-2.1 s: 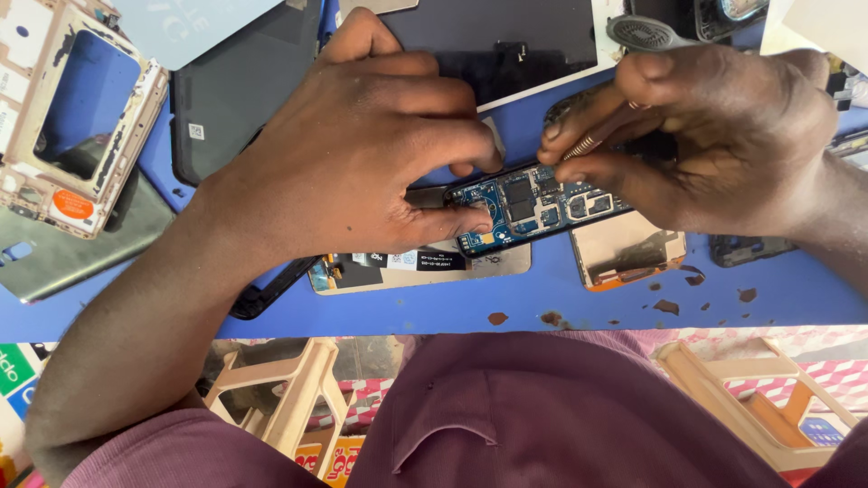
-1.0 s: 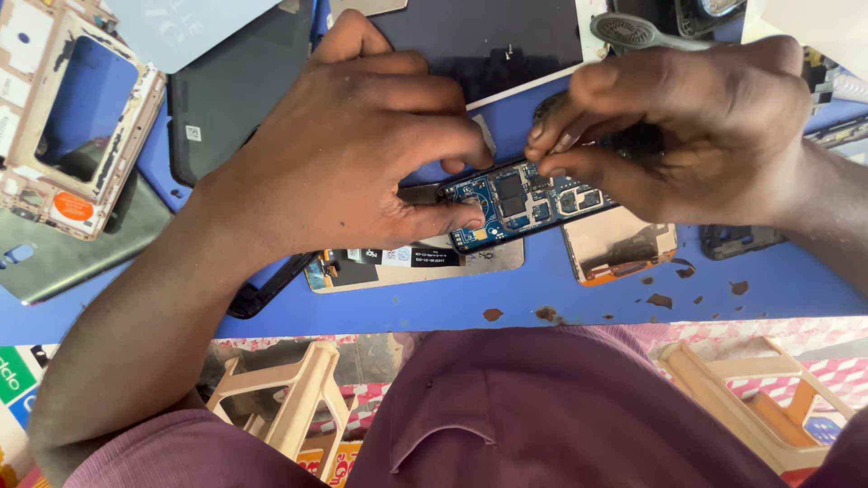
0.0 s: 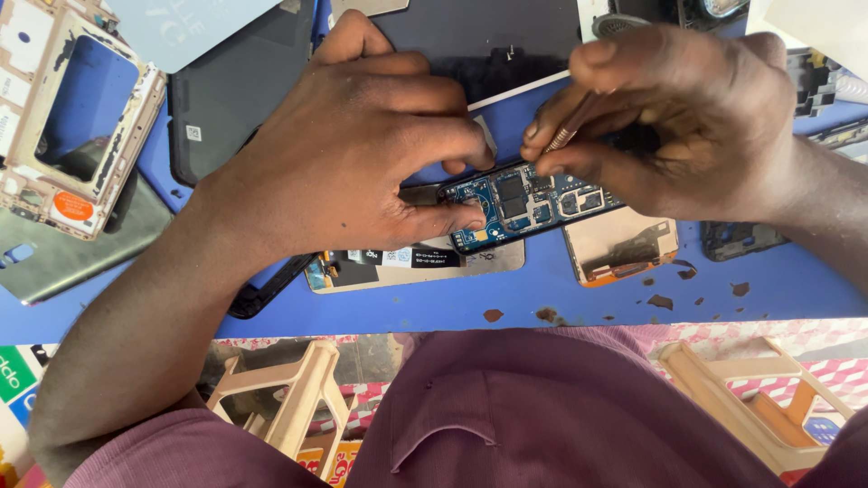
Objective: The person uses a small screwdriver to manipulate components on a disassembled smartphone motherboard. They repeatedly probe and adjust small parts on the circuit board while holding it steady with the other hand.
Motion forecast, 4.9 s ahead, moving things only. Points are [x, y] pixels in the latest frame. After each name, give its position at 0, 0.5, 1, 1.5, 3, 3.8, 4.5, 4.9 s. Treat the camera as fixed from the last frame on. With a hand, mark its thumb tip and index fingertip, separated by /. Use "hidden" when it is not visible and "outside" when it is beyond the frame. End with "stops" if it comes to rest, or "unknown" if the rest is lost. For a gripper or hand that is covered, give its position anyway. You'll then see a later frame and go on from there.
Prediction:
small copper-colored precision screwdriver: [574, 122] [583, 118] [578, 126] [580, 126] [576, 138] [570, 160] [557, 184] [554, 186]
right hand: [564, 163]/[578, 51] [569, 163]/[580, 45] [558, 163]/[575, 49] [574, 150]/[586, 54] [572, 178]/[584, 69] [564, 188]/[569, 98] [558, 215]/[560, 142] [557, 210]/[570, 153]

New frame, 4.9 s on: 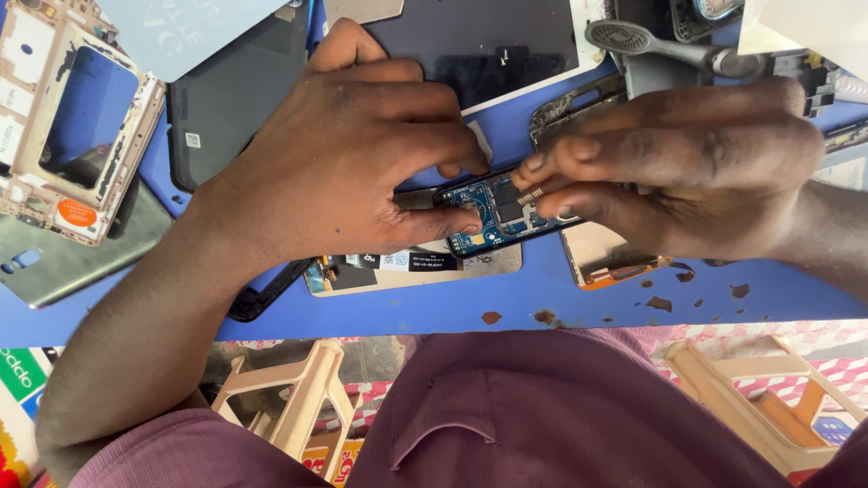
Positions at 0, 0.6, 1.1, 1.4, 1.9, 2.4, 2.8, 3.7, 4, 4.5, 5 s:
small copper-colored precision screwdriver: [549, 186] hidden hidden hidden hidden hidden [729, 244] [747, 137] [757, 118] [784, 97] [778, 99]
left hand: [474, 243]/[469, 173] [552, 255]/[566, 201] [751, 396]/[806, 360] [789, 402]/[856, 395] [851, 427]/outside [845, 442]/outside [525, 317]/[520, 249] [499, 296]/[480, 224] [497, 297]/[486, 214] stops
right hand: [554, 210]/[564, 152] [702, 240]/[714, 200] [779, 352]/[777, 336] [799, 358]/[806, 337] [784, 336]/[807, 307] [821, 287]/outside [704, 238]/[821, 221] [731, 156]/[787, 68] [731, 149]/[805, 34] [748, 134]/outside [741, 133]/[840, 10]

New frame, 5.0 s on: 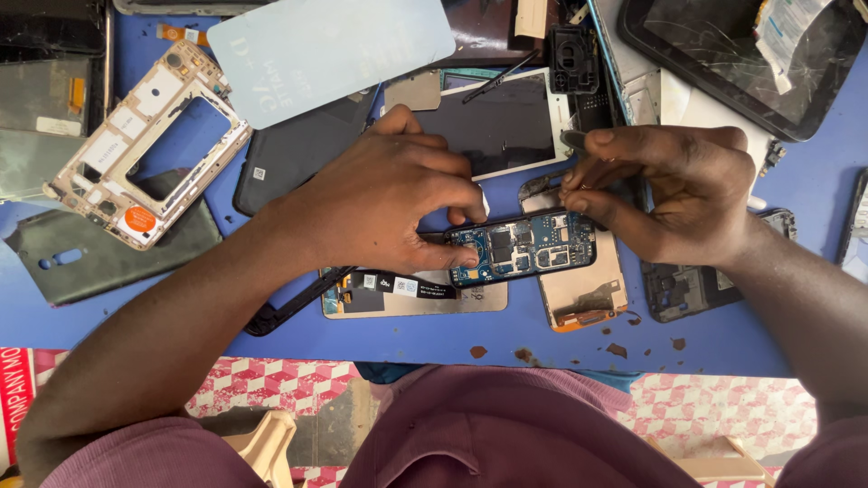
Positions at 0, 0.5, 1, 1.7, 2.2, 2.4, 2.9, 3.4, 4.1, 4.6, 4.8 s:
small copper-colored precision screwdriver: [586, 175] [585, 176] [586, 177] [575, 189] [574, 189] [572, 193] [573, 186] [576, 183] [573, 200] [578, 196] [571, 201]
right hand: [581, 194]/[590, 141] [580, 193]/[590, 140] [578, 192]/[588, 143] [570, 207]/[578, 152] [567, 205]/[579, 153] [561, 213]/[574, 167] [566, 208]/[573, 161] [572, 204]/[582, 154] [569, 214]/[585, 179] [571, 217]/[584, 172] [567, 216]/[586, 182]

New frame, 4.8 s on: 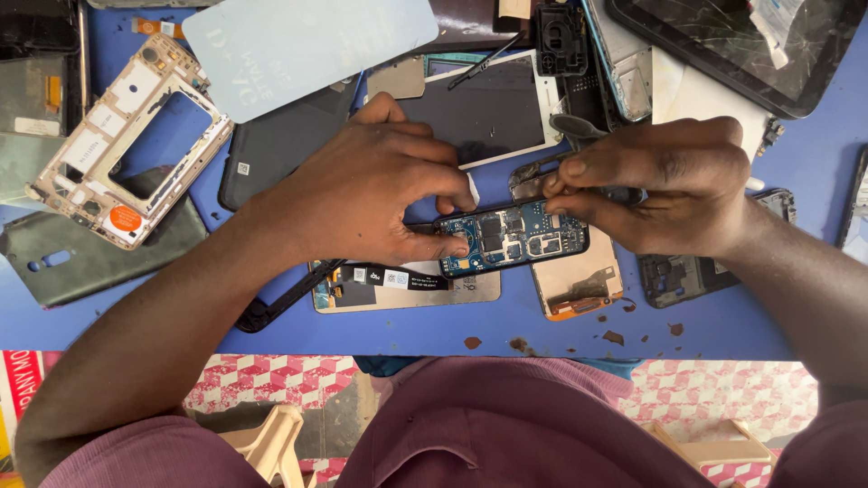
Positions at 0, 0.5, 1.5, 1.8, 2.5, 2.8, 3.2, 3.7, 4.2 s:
small copper-colored precision screwdriver: [564, 190] [565, 189] [556, 214] [569, 194] [642, 149] [621, 168] [641, 165] [615, 168] [621, 171]
left hand: [458, 263]/[452, 216] [458, 262]/[455, 215] [457, 261]/[456, 217] [458, 263]/[455, 217] [462, 250]/[456, 205] [464, 248]/[455, 206] [467, 240]/[461, 201] [478, 239]/[474, 194] [480, 239]/[477, 195]
right hand: [561, 206]/[578, 170] [565, 207]/[580, 169] [567, 228]/[555, 189] [579, 213]/[572, 162] [631, 172]/[685, 83] [607, 187]/[637, 126] [619, 187]/[667, 124] [601, 193]/[628, 138] [613, 200]/[640, 149]

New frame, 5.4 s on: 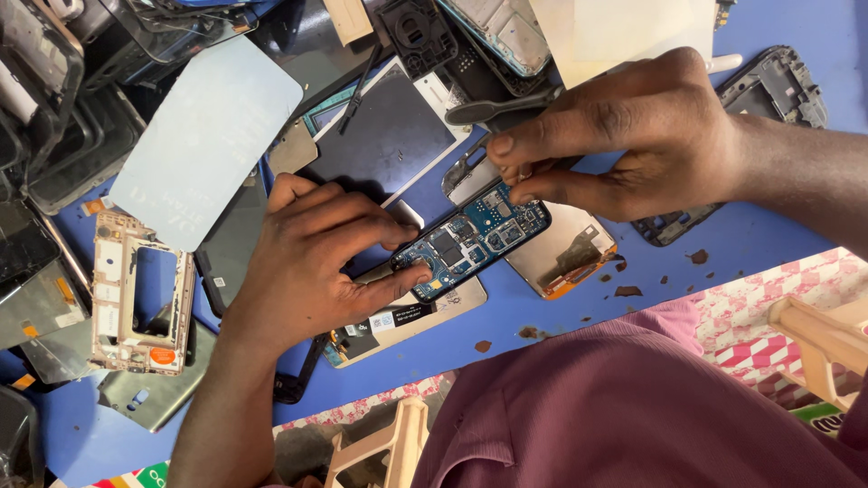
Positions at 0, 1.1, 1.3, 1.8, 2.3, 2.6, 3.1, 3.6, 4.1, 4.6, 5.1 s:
small copper-colored precision screwdriver: [513, 175] [511, 174] [510, 174] [506, 186] [513, 177] [511, 177] [514, 188] [517, 199] [515, 198] [514, 197] [506, 202]
right hand: [529, 195]/[510, 150] [527, 195]/[508, 152] [526, 194]/[508, 150] [521, 208]/[504, 171] [527, 200]/[512, 156] [525, 200]/[512, 151] [532, 230]/[509, 227] [527, 210]/[517, 177] [524, 222]/[507, 197] [528, 215]/[511, 177] [522, 220]/[500, 184]

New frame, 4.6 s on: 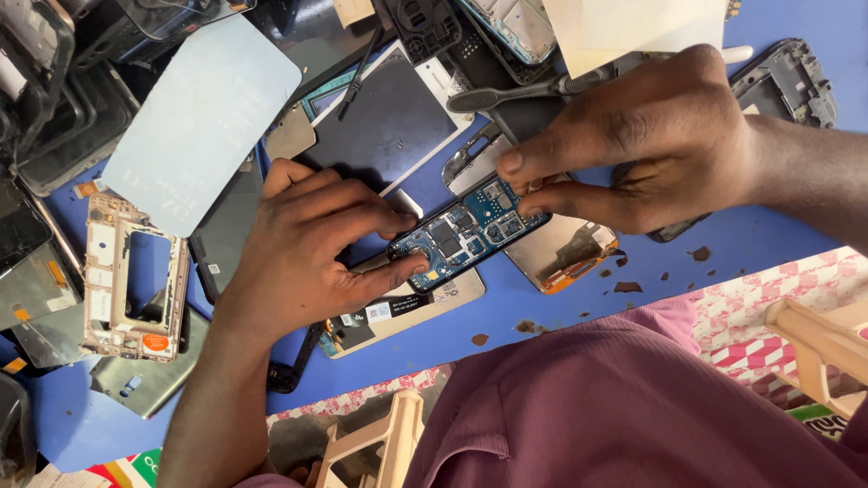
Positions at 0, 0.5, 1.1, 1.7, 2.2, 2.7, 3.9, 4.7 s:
right hand: [535, 208]/[519, 168] [528, 213]/[507, 175] [524, 211]/[501, 169] [524, 215]/[501, 174] [522, 216]/[502, 172] stops

